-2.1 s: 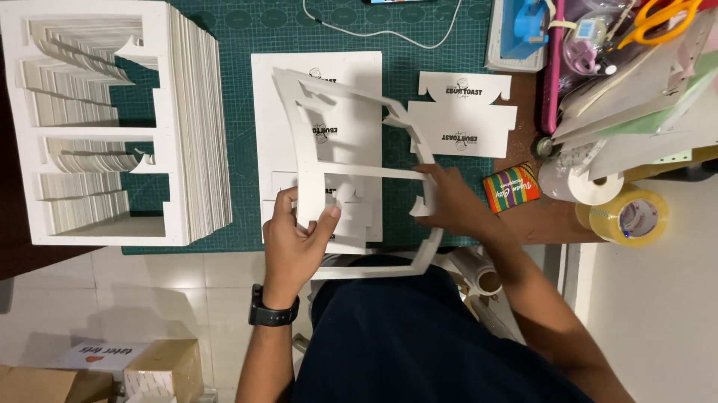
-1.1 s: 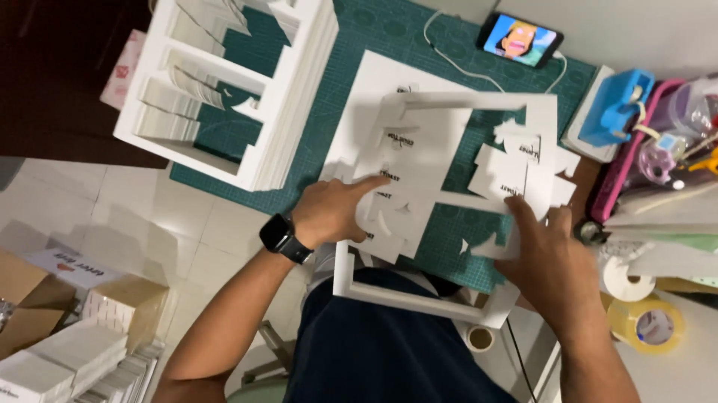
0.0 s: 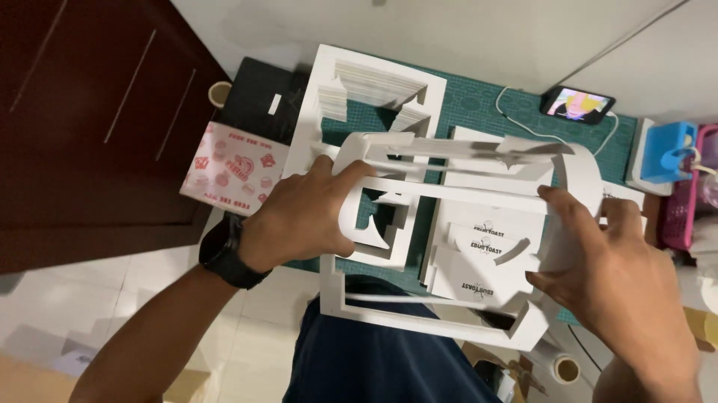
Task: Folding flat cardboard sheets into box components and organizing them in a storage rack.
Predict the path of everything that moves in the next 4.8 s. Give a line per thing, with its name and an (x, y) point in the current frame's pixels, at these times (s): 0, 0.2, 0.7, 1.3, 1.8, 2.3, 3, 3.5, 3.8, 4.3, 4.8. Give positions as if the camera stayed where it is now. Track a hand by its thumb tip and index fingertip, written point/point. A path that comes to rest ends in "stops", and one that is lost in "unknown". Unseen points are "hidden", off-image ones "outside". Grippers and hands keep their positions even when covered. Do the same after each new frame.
white cardboard offcut frames: (454, 196) (467, 181) (439, 166) (368, 155) (364, 159) (362, 159) (362, 163) (353, 161) (350, 160) (342, 155) (342, 155)
left hand: (347, 250)/(370, 176) (339, 224)/(377, 150) (328, 198)/(366, 119) (280, 162)/(310, 130) (292, 177)/(316, 137) (301, 181)/(318, 141) (302, 185)/(318, 143) (308, 183)/(323, 138) (307, 188)/(321, 143) (403, 262)/(410, 212) (468, 292)/(471, 263)
right hand: (538, 286)/(554, 191) (540, 283)/(572, 183) (529, 253)/(533, 160) (421, 211)/(424, 160) (410, 211)/(417, 165) (405, 207)/(413, 162) (400, 211)/(409, 167) (398, 208)/(411, 164) (384, 217)/(417, 153) (512, 284)/(533, 287) (531, 290)/(519, 287)

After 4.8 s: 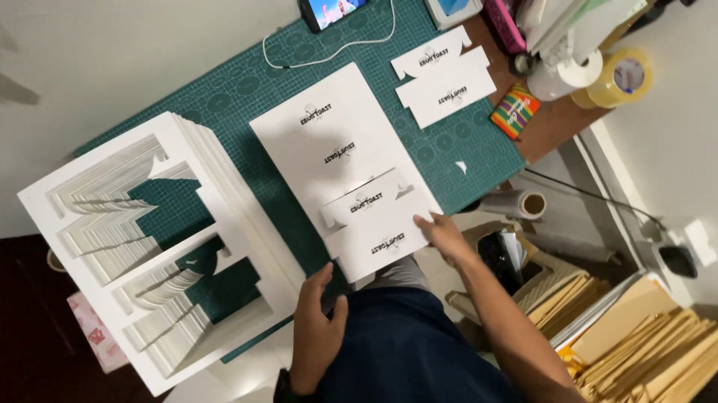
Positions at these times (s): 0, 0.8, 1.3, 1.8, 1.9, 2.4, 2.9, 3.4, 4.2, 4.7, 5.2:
bunch of die-cut box blanks: (376, 224) (458, 72) (448, 73) stops
bunch of printed cardboard sheets: (344, 166) (344, 166) (344, 166) (344, 166) (344, 166) (350, 167) (350, 166) (349, 165) (348, 167) (351, 165) (385, 171)
left hand: (341, 295)/(329, 263) (351, 256)/(329, 255) (353, 254)/(332, 255) (354, 259)/(335, 259) (353, 257)/(336, 257) (350, 249)/(337, 257) (350, 231)/(329, 242) (344, 231)/(330, 243) (347, 233)/(329, 244) (355, 218)/(343, 230) (401, 277)/(393, 286)
right hand: (415, 217)/(413, 215) (500, 65)/(493, 65) (485, 61)/(483, 65) (497, 62)/(511, 51) (488, 73)/(499, 61) (422, 196)/(425, 176) (420, 197)/(425, 177) (418, 196)/(423, 178) (420, 197)/(423, 178) (421, 196)/(423, 178) (460, 95)/(442, 70)

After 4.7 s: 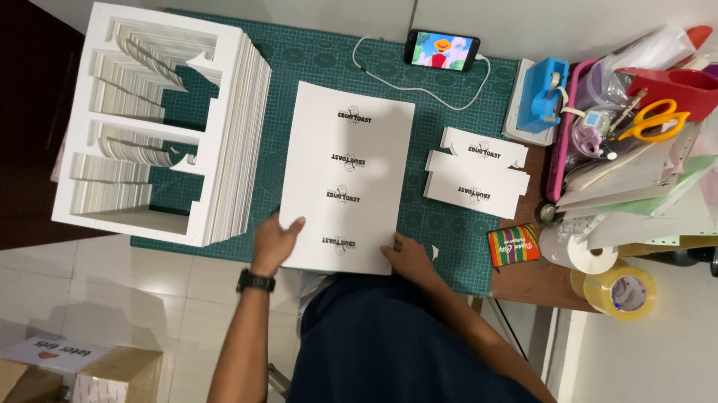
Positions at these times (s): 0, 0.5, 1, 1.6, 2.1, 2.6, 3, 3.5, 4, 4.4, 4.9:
bunch of printed cardboard sheets: (346, 179) (349, 198) (335, 225) (340, 253) (337, 235) (343, 238) (348, 240) (346, 271) (336, 248) (340, 258) (340, 262)
left hand: (307, 218)/(294, 220) (284, 285)/(272, 286) (254, 300)/(223, 281) (248, 275)/(225, 264) (245, 268)/(215, 252) (351, 252)/(339, 216) (300, 258)/(303, 250) (292, 257)/(278, 237) (316, 263)/(301, 241) (308, 263)/(294, 240) (305, 276)/(292, 252)
right hand: (377, 246)/(394, 236) (448, 187)/(456, 160) (423, 165)/(430, 152) (469, 234)/(455, 234) (477, 224)/(456, 228) (471, 225)/(451, 231) (498, 239)/(527, 215) (417, 244)/(409, 227) (400, 232)/(418, 187) (403, 230)/(405, 215) (409, 234)/(402, 220)

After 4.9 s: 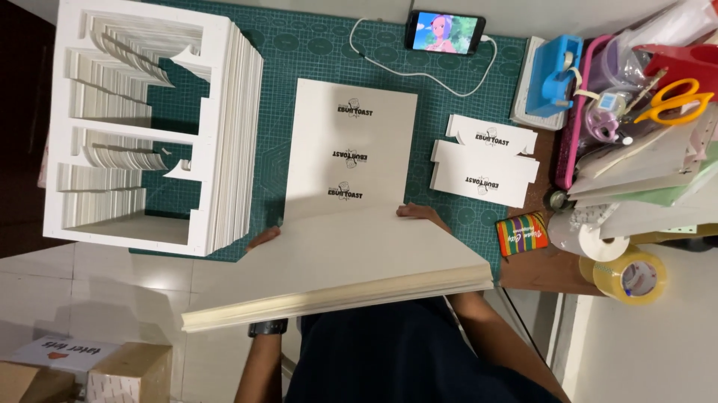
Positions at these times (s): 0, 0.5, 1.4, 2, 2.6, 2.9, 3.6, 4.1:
bunch of printed cardboard sheets: (342, 263) (364, 258) (336, 264) (342, 256) (334, 204) stops
left hand: (308, 283)/(293, 260) (282, 293)/(286, 283) (235, 307)/(190, 289) (228, 293)/(213, 279) (276, 272)/(268, 278) (294, 271)/(290, 278) (291, 272)/(288, 281) (295, 264)/(292, 267)
right hand: (413, 231)/(405, 216) (388, 241)/(401, 207) (424, 251)/(423, 235) (426, 239)/(436, 208) (397, 133)/(396, 116) (346, 135)/(347, 107) (306, 272)/(319, 275) (303, 265)/(321, 275)

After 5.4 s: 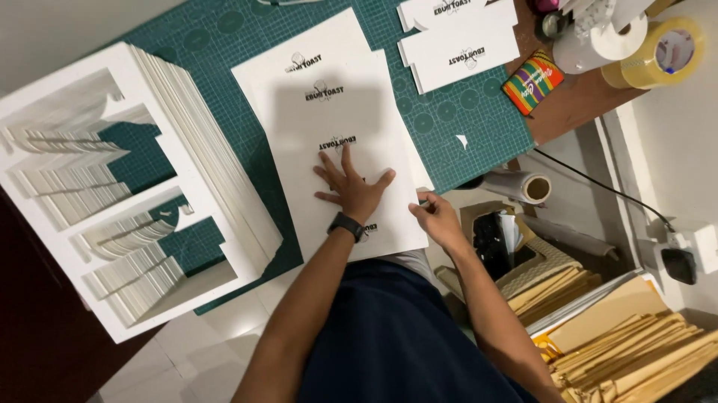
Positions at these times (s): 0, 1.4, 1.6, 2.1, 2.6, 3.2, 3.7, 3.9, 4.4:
left hand: (391, 174)/(343, 145) (386, 165)/(325, 144) (384, 166)/(323, 146) (386, 163)/(324, 146) (387, 164)/(321, 145) (386, 166)/(321, 145) (403, 197)/(351, 141) (402, 197)/(352, 141) (393, 188)/(351, 144)
right hand: (411, 205)/(412, 199) (396, 170)/(405, 166) (397, 171)/(406, 169) (394, 159)/(406, 157) (396, 169)/(407, 163) (410, 193)/(414, 189) (407, 194)/(413, 193) (401, 179)/(411, 174) (400, 174)/(407, 174)

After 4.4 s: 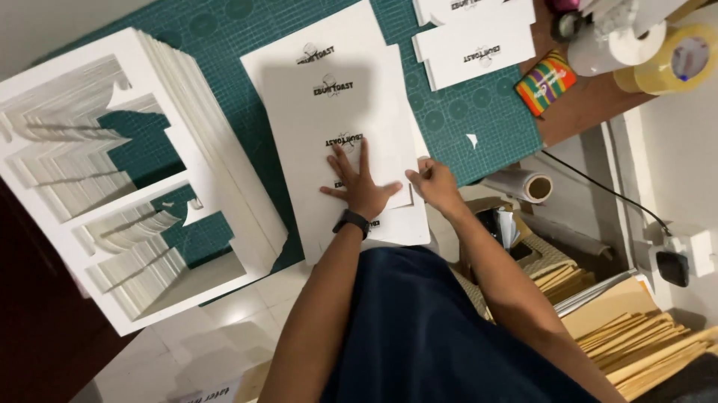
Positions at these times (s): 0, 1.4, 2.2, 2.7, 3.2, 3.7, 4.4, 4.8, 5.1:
left hand: (402, 187)/(361, 140) (403, 232)/(390, 168) (403, 231)/(390, 169) (401, 218)/(390, 169) (401, 217)/(392, 170) (403, 217)/(392, 169) (386, 211)/(388, 172) (313, 219)/(285, 205) (308, 210)/(302, 209)
right hand: (409, 172)/(415, 172) (416, 213)/(410, 222) (401, 213)/(414, 223) (398, 214)/(413, 230) (403, 216)/(418, 234) (400, 215)/(415, 230) (386, 217)/(403, 239) (398, 207)/(416, 210) (424, 201)/(443, 194)

